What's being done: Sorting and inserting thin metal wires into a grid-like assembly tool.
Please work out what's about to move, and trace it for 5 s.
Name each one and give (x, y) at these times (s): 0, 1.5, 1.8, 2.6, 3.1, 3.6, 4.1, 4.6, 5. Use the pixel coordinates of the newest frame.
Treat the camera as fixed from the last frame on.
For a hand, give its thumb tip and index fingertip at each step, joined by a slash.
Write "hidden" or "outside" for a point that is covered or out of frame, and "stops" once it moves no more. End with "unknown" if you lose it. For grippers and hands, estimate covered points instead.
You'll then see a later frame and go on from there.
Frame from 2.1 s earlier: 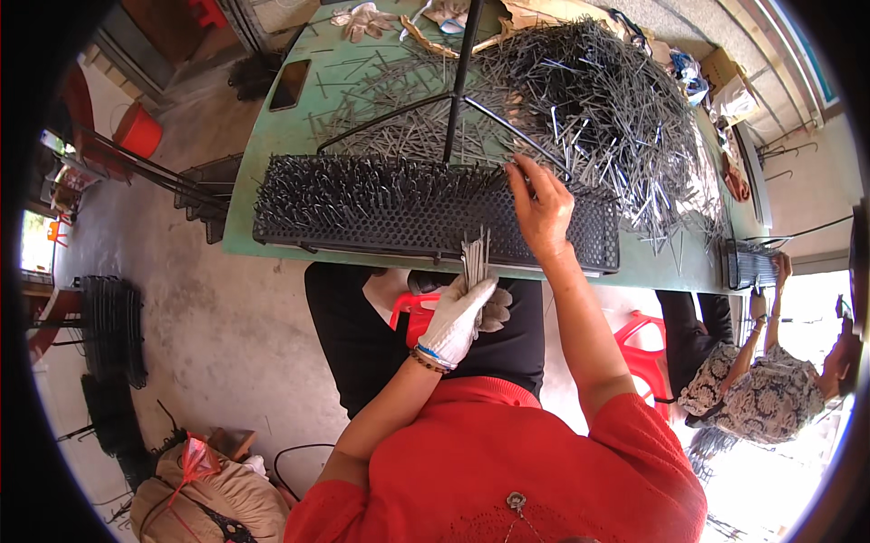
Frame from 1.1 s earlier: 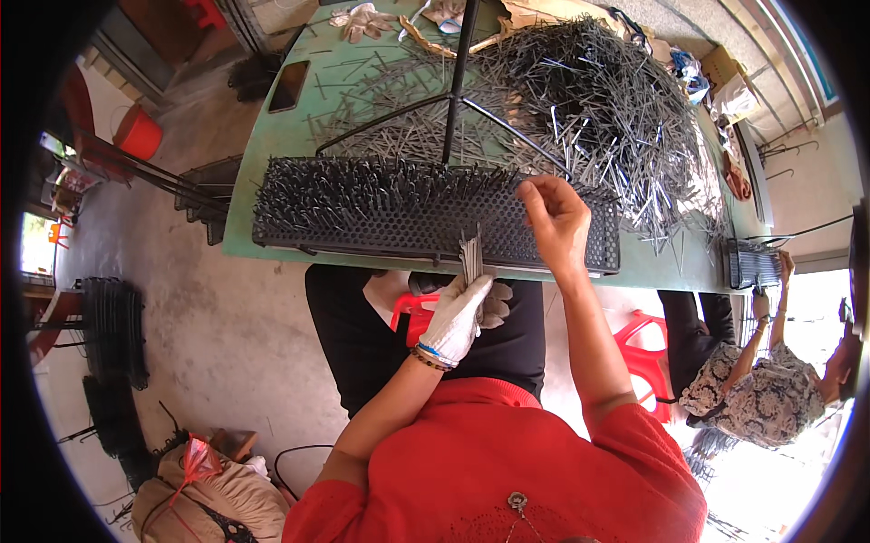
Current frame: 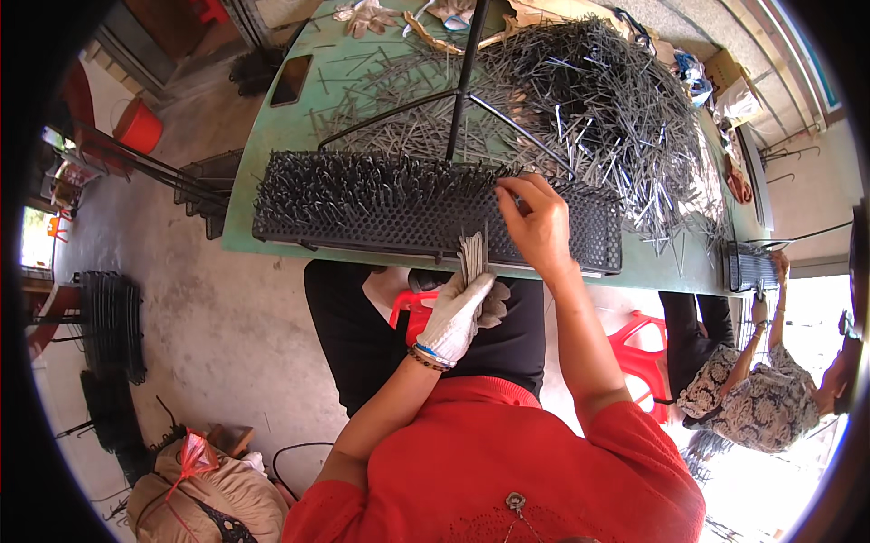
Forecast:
bundle of thin metal wires: (472, 262) (479, 261) (478, 262) (484, 257) (488, 261) (488, 263) (488, 263) (490, 258) (480, 253)
right hand: (499, 194)/(502, 184) (504, 183)/(511, 180) (507, 185)/(513, 183) (501, 236)/(500, 236) (551, 176)/(548, 173) (526, 161)/(531, 156) (518, 168)/(523, 166) (505, 230)/(507, 228) (523, 221)/(521, 216)

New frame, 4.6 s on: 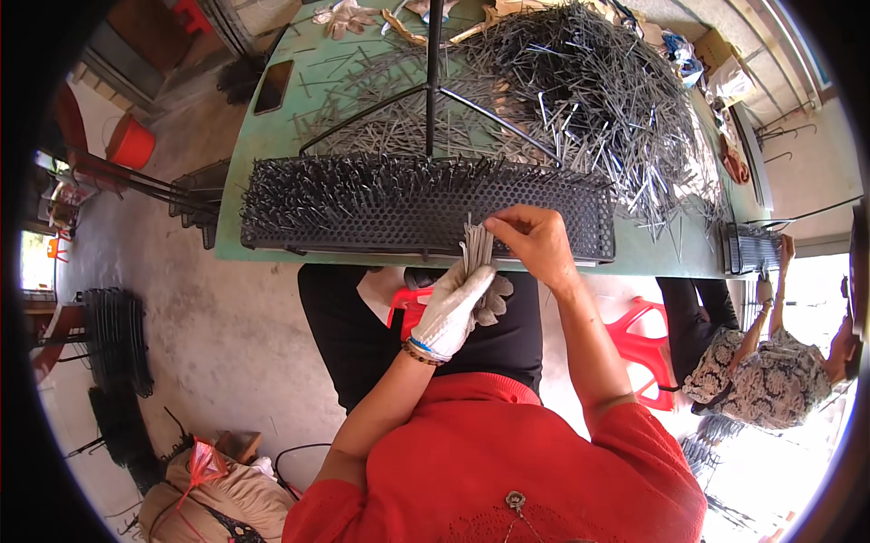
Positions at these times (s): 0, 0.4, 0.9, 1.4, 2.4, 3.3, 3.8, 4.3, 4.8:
bundle of thin metal wires: (477, 252) (467, 248) (478, 253) (478, 254) (471, 254) (465, 254) (465, 258) (462, 258) (438, 258)
single thin metal wire: (487, 242) (500, 240) (516, 155) (494, 172) hidden hidden hidden hidden hidden
left hand: (485, 267)/(492, 265) (476, 263)/(486, 262) (484, 267)/(496, 266) (485, 270)/(494, 271) (484, 270)/(492, 265) (475, 271)/(482, 269) (475, 276)/(483, 272) (471, 276)/(479, 272) (447, 279)/(460, 273)
right hand: (491, 223)/(494, 221) (509, 213)/(507, 208) (521, 153)/(525, 146) (501, 171)/(503, 163) (518, 154)/(521, 151) (504, 156)/(512, 155) (496, 178)/(500, 172) (491, 174)/(495, 166) (451, 235)/(453, 229)

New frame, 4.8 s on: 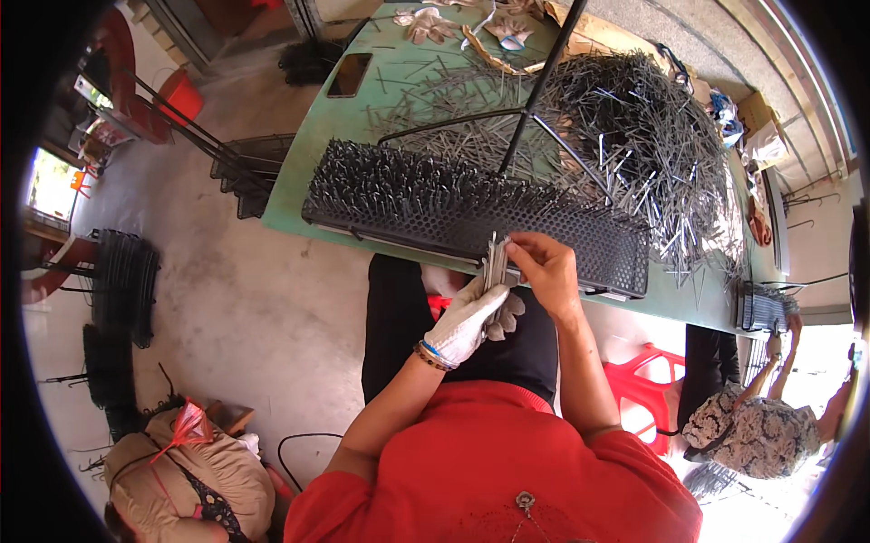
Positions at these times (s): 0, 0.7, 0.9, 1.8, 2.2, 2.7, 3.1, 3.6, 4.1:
bundle of thin metal wires: (495, 266) (443, 265) (427, 266) (388, 268) (395, 269) (384, 272) (350, 274) (364, 284) (352, 269)
single thin metal wire: (502, 258) (454, 257) (449, 257) (448, 237) (382, 206) (379, 208) hidden hidden hidden
single thin metal wire: hidden hidden hidden hidden hidden hidden hidden (379, 297) (398, 205)
left hand: (501, 287)/(511, 284) (456, 284)/(465, 283) (443, 280)/(451, 280) (400, 276)/(411, 276) (403, 282)/(416, 283) (391, 279)/(406, 279) (348, 271)/(365, 265) (349, 266)/(363, 262) (362, 273)/(373, 267)
right hand: (511, 248)/(512, 243) (462, 245)/(462, 239) (457, 248)/(456, 242) (458, 220)/(454, 216) (398, 188)/(396, 179) (384, 211)/(379, 199) (401, 251)/(383, 240) (404, 312)/(392, 307) (420, 190)/(420, 181)

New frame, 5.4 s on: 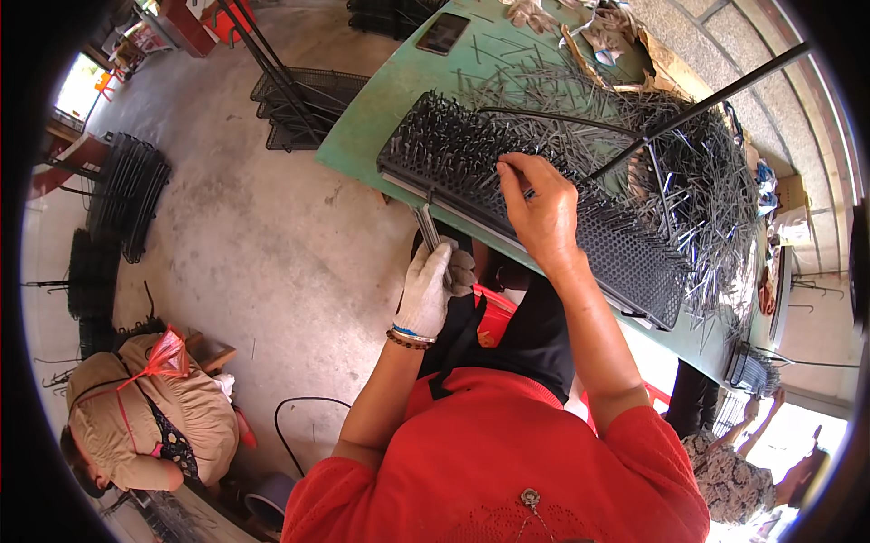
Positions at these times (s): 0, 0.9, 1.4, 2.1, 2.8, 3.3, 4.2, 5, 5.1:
bundle of thin metal wires: (431, 235) (441, 236) (459, 241) (511, 249) (507, 250) stops
single thin metal wire: hidden hidden hidden (534, 253) (537, 265) (543, 176) (527, 183) hidden hidden
left hand: (444, 247)/(452, 246) (455, 250)/(463, 249) (470, 259)/(479, 260) (518, 263)/(524, 268) (515, 266)/(522, 273) (509, 264)/(513, 266) (502, 270)/(508, 271) (507, 271)/(514, 271) (508, 273)/(515, 271)
right hand: (505, 169)/(507, 159) (491, 179)/(491, 169) (496, 181)/(498, 168) (559, 235)/(557, 229) (562, 237)/(560, 228) (549, 182)/(558, 167) (529, 193)/(534, 182) (550, 176)/(551, 171) (543, 171)/(546, 165)

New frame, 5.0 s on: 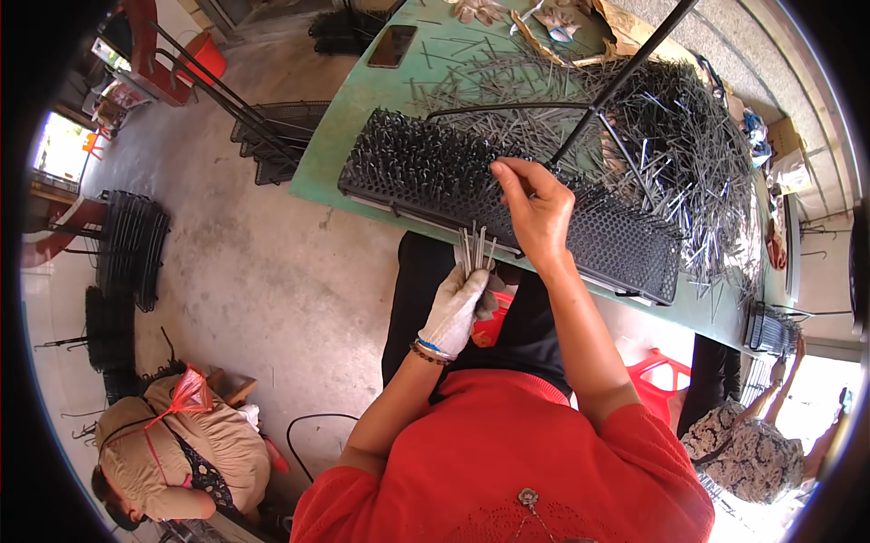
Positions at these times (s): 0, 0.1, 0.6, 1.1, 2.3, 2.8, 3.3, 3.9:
single thin metal wire: hidden hidden hidden hidden (516, 205) (492, 186) (483, 179) hidden
right hand: (500, 169)/(502, 163) (493, 165)/(497, 159) (487, 163)/(493, 156) (479, 169)/(483, 160) (540, 178)/(536, 174) (503, 166)/(508, 160) (494, 176)/(499, 169) (497, 236)/(500, 230)

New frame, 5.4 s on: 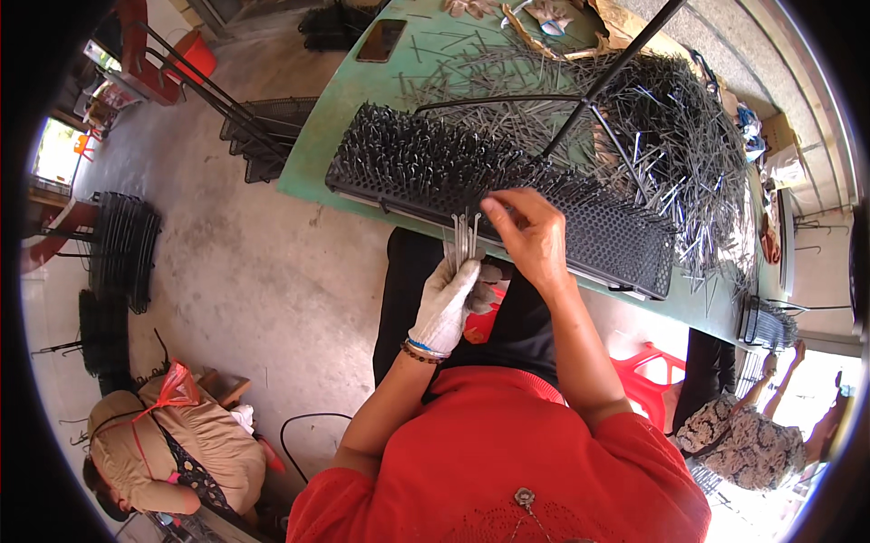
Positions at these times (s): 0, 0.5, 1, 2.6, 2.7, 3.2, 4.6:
bundle of thin metal wires: (462, 244) (474, 246) (474, 247) (481, 253) (482, 254) (481, 254) (482, 243)
left hand: (471, 263)/(482, 257) (482, 263)/(493, 258) (478, 266)/(490, 263) (489, 273)/(498, 270) (489, 274)/(499, 270) (488, 274)/(498, 272) (488, 261)/(497, 259)
right hand: (492, 206)/(495, 198) (532, 175)/(533, 173) (499, 202)/(503, 192) (515, 172)/(522, 162) (513, 176)/(521, 165) (492, 189)/(496, 173) (528, 167)/(534, 162)

